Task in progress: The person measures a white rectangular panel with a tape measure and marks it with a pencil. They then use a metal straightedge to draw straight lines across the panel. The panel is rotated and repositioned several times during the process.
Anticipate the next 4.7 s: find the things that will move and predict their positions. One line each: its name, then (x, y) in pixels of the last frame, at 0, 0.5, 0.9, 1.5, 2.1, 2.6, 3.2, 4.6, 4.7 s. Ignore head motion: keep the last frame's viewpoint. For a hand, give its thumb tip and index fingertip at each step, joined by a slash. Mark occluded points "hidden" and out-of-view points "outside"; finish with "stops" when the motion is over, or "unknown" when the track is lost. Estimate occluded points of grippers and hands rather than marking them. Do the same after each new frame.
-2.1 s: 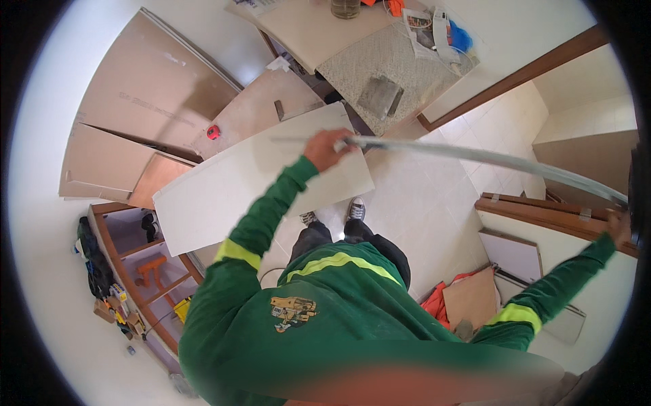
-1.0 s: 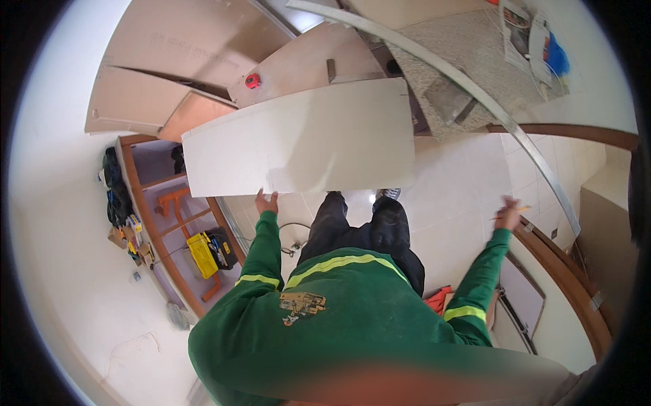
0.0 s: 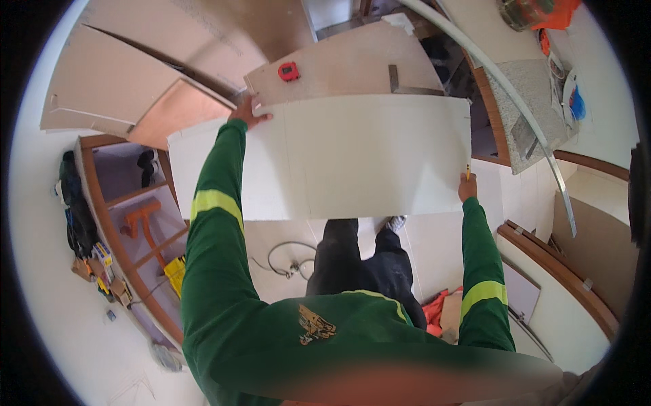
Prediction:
white rectangular panel: (325, 157) (333, 182) (466, 308) hidden hidden hidden hidden hidden hidden
yellow pencil: (468, 174) (468, 200) (561, 218) (510, 280) (604, 249) hidden hidden (557, 241) (534, 233)
left hand: (273, 115)/(257, 97) (221, 172)/(203, 161) (134, 396)/(94, 370) unknown
right hand: (462, 171)/(466, 173) (466, 197)/(470, 193) (563, 220)/(567, 204) (564, 269)/(536, 263) unknown

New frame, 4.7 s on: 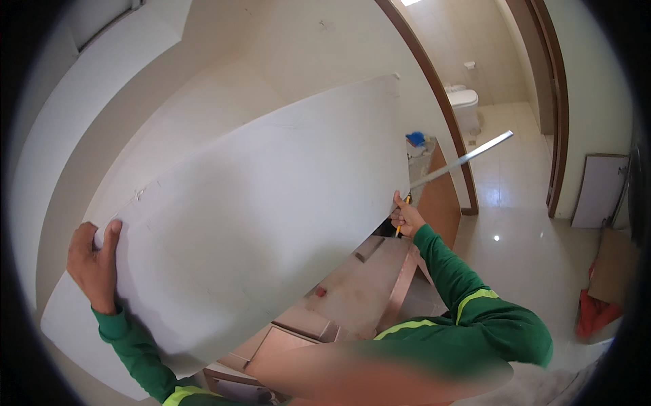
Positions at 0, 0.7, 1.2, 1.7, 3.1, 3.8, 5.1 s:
white rectangular panel: (244, 228) (286, 260) (333, 235) (330, 241) (318, 253) (280, 260) (290, 236)
yellow pencil: (403, 215) (450, 190) (461, 183) (466, 176) (470, 174) (475, 216) (381, 255)
left hand: (111, 223)/(93, 243) (158, 253)/(130, 252) (163, 251)/(139, 249) (175, 249)/(154, 251) (201, 249)/(182, 250) (209, 227)/(182, 231) (201, 226)/(183, 243)
right hand: (395, 191)/(395, 204) (451, 174)/(441, 173) (452, 174)/(449, 175) (456, 167)/(461, 173) (458, 164)/(461, 168) (469, 204)/(466, 208) (377, 238)/(377, 247)

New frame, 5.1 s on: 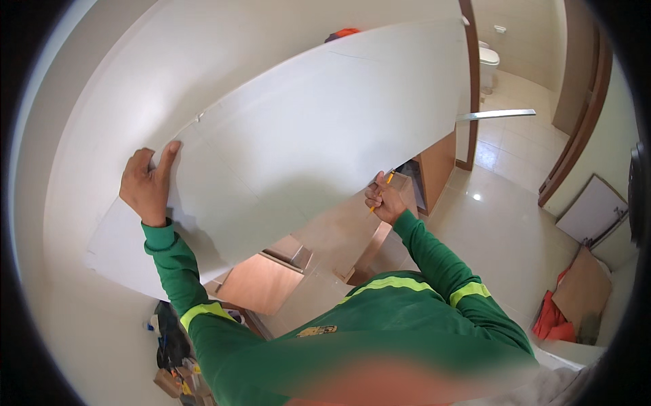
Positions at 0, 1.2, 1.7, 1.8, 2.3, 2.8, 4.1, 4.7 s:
white rectangular panel: (285, 157) (341, 15) outside outside outside outside (315, 72) (311, 87)
yellow pencil: (381, 192) hidden hidden hidden hidden hidden outside (399, 39)
left hand: (174, 143)/(151, 167) (259, 124)/(275, 117) (309, 81)/(320, 79) (309, 79)/(327, 88) (334, 78)/(345, 75) (348, 91)/(363, 91) (292, 152)/(302, 156) (296, 163)/(303, 164)

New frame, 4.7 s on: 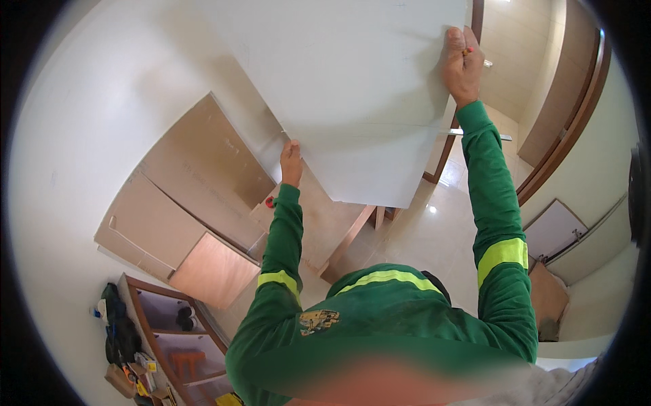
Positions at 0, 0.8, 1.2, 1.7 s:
white rectangular panel: (351, 66) (355, 98) stops
yellow pencil: (465, 52) (457, 53) (453, 50) (453, 45)
left hand: (295, 141)/(300, 144) (291, 126)/(295, 136) (293, 124)/(297, 132) (294, 122)/(299, 129)

